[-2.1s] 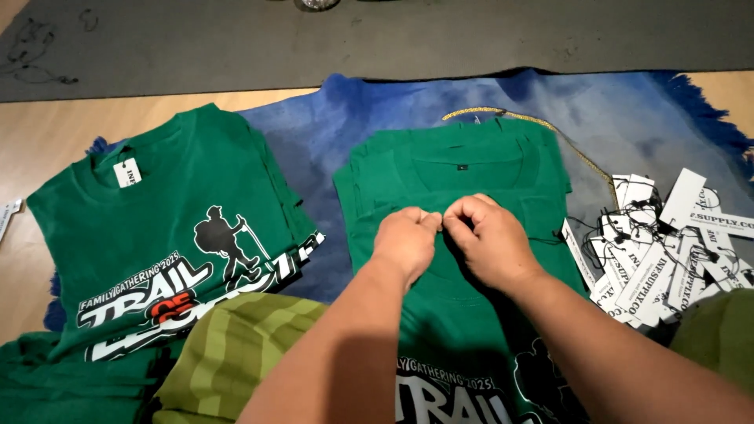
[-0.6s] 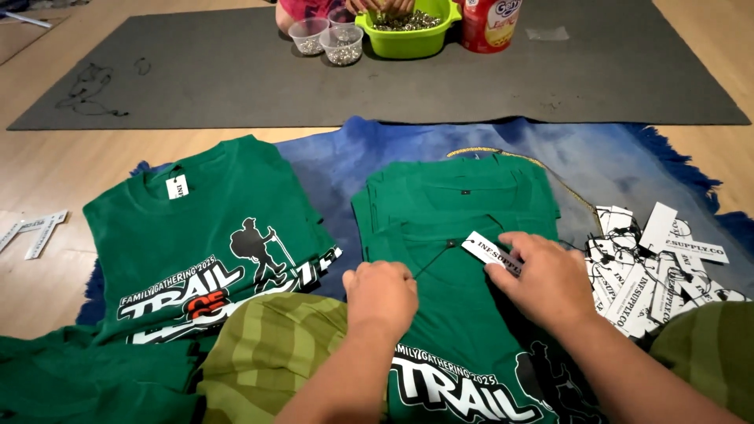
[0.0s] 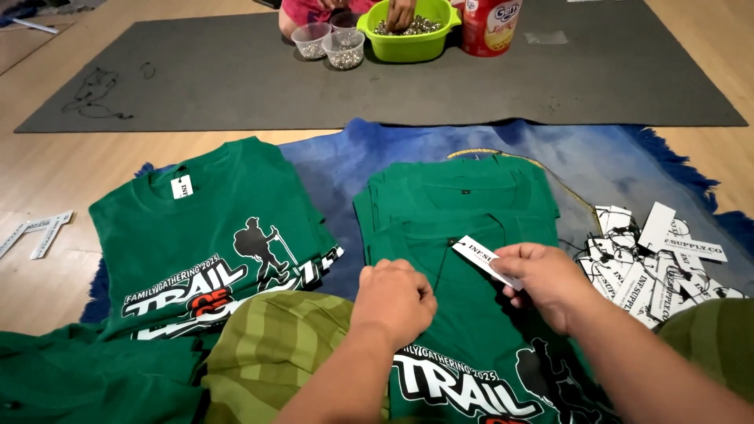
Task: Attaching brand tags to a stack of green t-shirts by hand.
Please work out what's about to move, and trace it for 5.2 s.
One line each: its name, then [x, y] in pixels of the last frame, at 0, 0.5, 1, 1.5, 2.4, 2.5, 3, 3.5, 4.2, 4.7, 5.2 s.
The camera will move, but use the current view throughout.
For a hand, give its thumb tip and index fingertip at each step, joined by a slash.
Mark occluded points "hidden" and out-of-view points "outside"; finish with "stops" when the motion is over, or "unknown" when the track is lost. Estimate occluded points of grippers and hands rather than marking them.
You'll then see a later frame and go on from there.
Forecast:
green printed t-shirt: [471, 336] [471, 336] [471, 336] [471, 336] [473, 330] [474, 330] [468, 331] [468, 331] [472, 328] [480, 325] [473, 320]
white brand tag with string: [487, 261] [475, 268] [460, 275] [463, 261] [452, 242] [453, 246] [461, 254] stops
left hand: [426, 295]/[423, 304] [429, 297]/[430, 306] [438, 302]/[446, 304] [423, 290]/[441, 266] [445, 283]/[444, 275] [443, 281]/[442, 276] [413, 282]/[412, 253] [393, 256]/[397, 217] [416, 231]/[434, 200] [408, 242]/[396, 238] [384, 253]/[383, 244]
right hand: [496, 261]/[497, 259] [478, 264]/[477, 279] [462, 271]/[464, 286] [459, 267]/[467, 273] [457, 266]/[462, 275] [459, 272]/[479, 282] [470, 280]/[482, 247] [490, 251]/[478, 218] [497, 254]/[490, 235] [561, 261]/[548, 243] [545, 228]/[537, 224]

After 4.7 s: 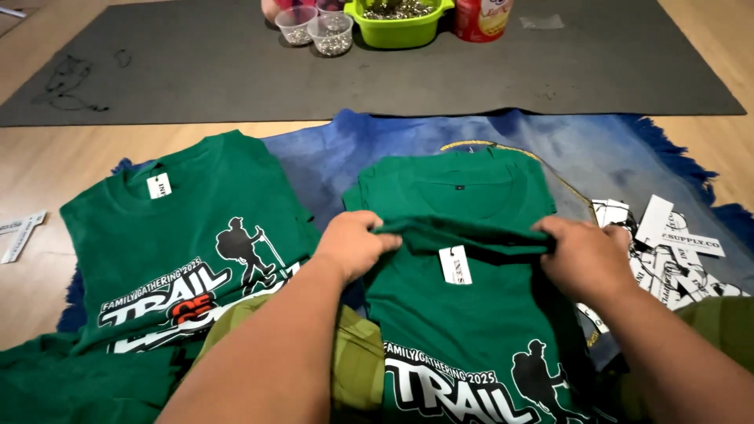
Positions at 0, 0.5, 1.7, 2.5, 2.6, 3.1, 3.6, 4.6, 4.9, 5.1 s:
green printed t-shirt: [469, 330] [461, 327] [428, 305] [136, 221] [128, 224] [130, 232] [119, 240] [166, 260] stops
white brand tag with string: hidden hidden hidden hidden hidden hidden hidden hidden [608, 257] [564, 263]
left hand: [393, 244]/[381, 239] [368, 256]/[367, 247] [364, 274]/[372, 249] [80, 211]/[72, 178] [105, 225]/[29, 191] [174, 301]/[174, 262] [184, 294]/[176, 300] [472, 359]/[472, 290] stops
right hand: [551, 259]/[538, 241] [535, 226]/[527, 222] [471, 263]/[463, 202] [223, 177]/[225, 122] [234, 204]/[247, 142] [250, 263]/[241, 227] [271, 272]/[269, 242] [574, 292]/[581, 266] [577, 288]/[584, 280] [553, 264]/[588, 241]

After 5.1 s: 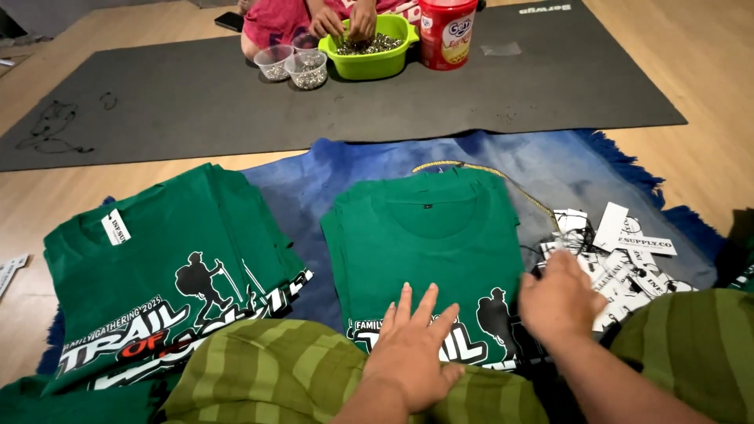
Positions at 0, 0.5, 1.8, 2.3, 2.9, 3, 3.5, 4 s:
white brand tag with string: [540, 277] [415, 301] [446, 363] [445, 343] [443, 345] [442, 346] [446, 366] [476, 360]
left hand: [454, 371]/[451, 307] [403, 286]/[414, 289] [425, 326]/[428, 319] [418, 316]/[418, 314] [417, 312]/[414, 292] [421, 313]/[420, 297] [415, 322]/[414, 328] [456, 379]/[448, 337]
right hand: [530, 278]/[562, 254] [430, 342]/[412, 306] [491, 285]/[492, 292] [514, 257]/[506, 266] [475, 281]/[459, 265] [452, 298]/[440, 274] [427, 336]/[409, 276] [467, 274]/[466, 270]

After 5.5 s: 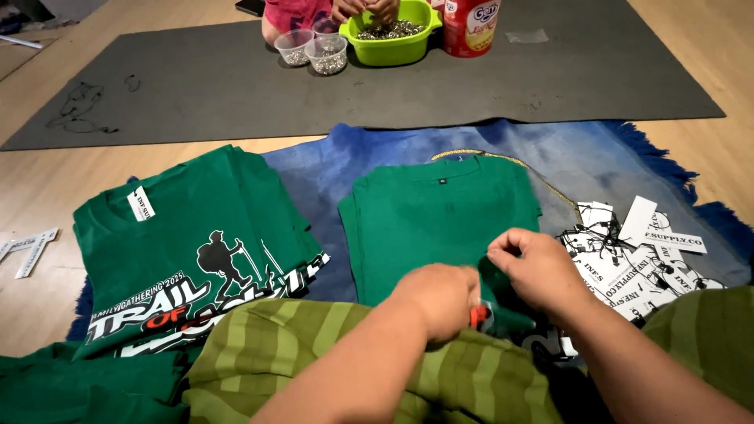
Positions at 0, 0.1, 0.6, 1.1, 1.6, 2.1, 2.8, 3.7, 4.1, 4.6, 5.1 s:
green printed t-shirt: [454, 261] [458, 286] [468, 319] [471, 317] [469, 319] [473, 317] stops
left hand: [472, 303]/[462, 303] [473, 351]/[466, 352] [449, 249]/[459, 255] [454, 234]/[456, 239] [461, 245]/[460, 238] [471, 244]/[448, 252] [469, 245]/[456, 249] [458, 245]/[463, 254] [467, 238]/[473, 241] [472, 241]/[478, 237] [484, 251]/[484, 254]

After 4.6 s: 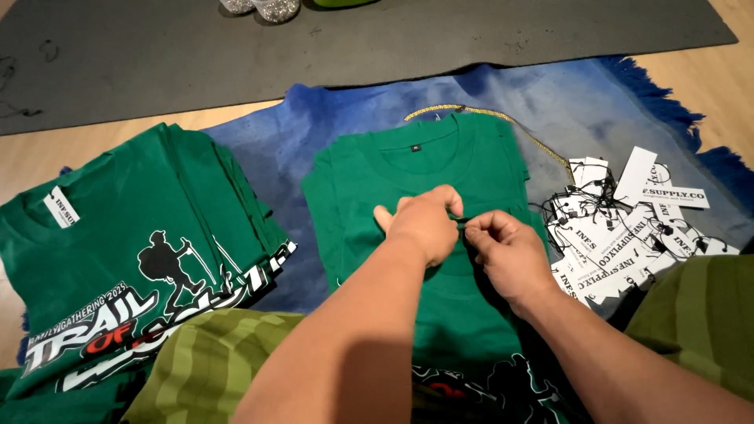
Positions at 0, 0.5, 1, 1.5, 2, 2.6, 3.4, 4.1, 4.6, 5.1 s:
left hand: [450, 222]/[457, 216] [460, 238]/[462, 239] [463, 231]/[465, 221] [462, 233]/[462, 219] [457, 225]/[453, 217] [461, 230]/[455, 216] [455, 228]/[452, 212] [456, 219]/[455, 216] [443, 222]/[445, 229] [438, 225]/[437, 226]

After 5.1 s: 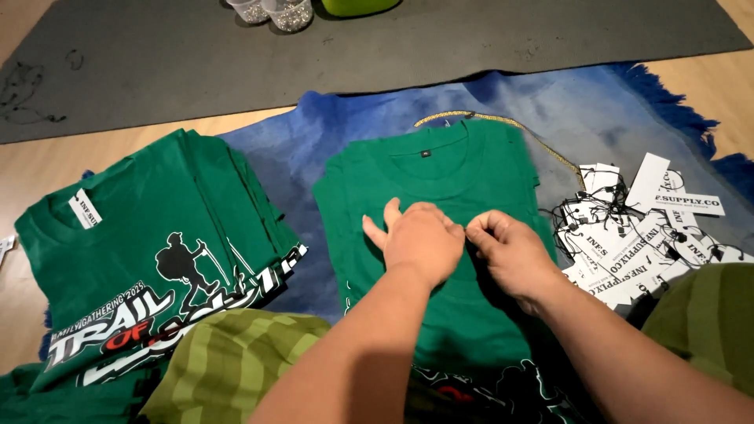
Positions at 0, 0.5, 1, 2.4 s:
right hand: [469, 230]/[467, 241] [471, 236]/[464, 243] [473, 236]/[466, 242] [465, 234]/[462, 226]

